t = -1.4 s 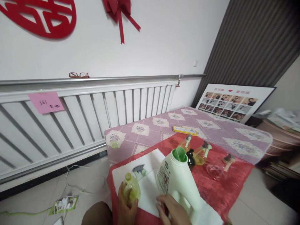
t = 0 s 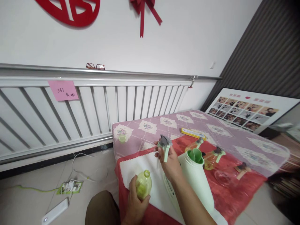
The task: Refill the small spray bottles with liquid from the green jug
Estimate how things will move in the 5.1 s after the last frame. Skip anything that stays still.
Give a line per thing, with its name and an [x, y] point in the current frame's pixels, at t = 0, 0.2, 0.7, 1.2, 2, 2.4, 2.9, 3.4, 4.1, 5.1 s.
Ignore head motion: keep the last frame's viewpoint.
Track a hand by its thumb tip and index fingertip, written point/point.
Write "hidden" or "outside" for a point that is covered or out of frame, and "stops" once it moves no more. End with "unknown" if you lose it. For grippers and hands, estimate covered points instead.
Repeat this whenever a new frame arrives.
grey and green spray trigger head: [164, 145] [165, 147] [157, 162] [154, 172] [156, 175] [153, 175] [154, 176] [151, 175] [150, 170] [152, 173]
right hand: [158, 146]/[158, 140] [157, 147]/[158, 139] [150, 162]/[150, 155] [147, 174]/[145, 166] [150, 180]/[147, 170] [147, 179]/[148, 174] [149, 180]/[148, 167] [148, 180]/[148, 173] stops

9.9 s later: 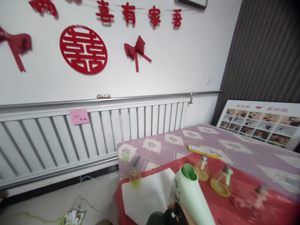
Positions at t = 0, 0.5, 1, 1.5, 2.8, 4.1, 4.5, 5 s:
large pale green jug: [190, 199] [190, 199] [190, 199] [190, 199] [190, 199] [196, 222] [195, 219] [194, 220]
dark green bottle: hidden hidden outside outside [128, 211] [161, 165] [160, 162] [163, 161]
black pump cap: hidden hidden outside [168, 220] [146, 213] stops

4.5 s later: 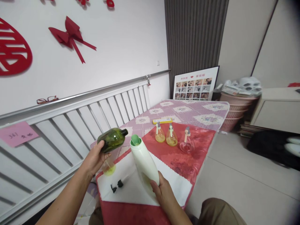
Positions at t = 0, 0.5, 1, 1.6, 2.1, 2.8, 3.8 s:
dark green bottle: [112, 139] [114, 138] [116, 136] [116, 136] [116, 135] stops
left hand: [106, 141]/[109, 138] [108, 138]/[111, 135] [110, 135]/[112, 133] [111, 135]/[112, 133] [112, 135]/[113, 132] [112, 133]/[114, 128] [113, 133]/[114, 127]

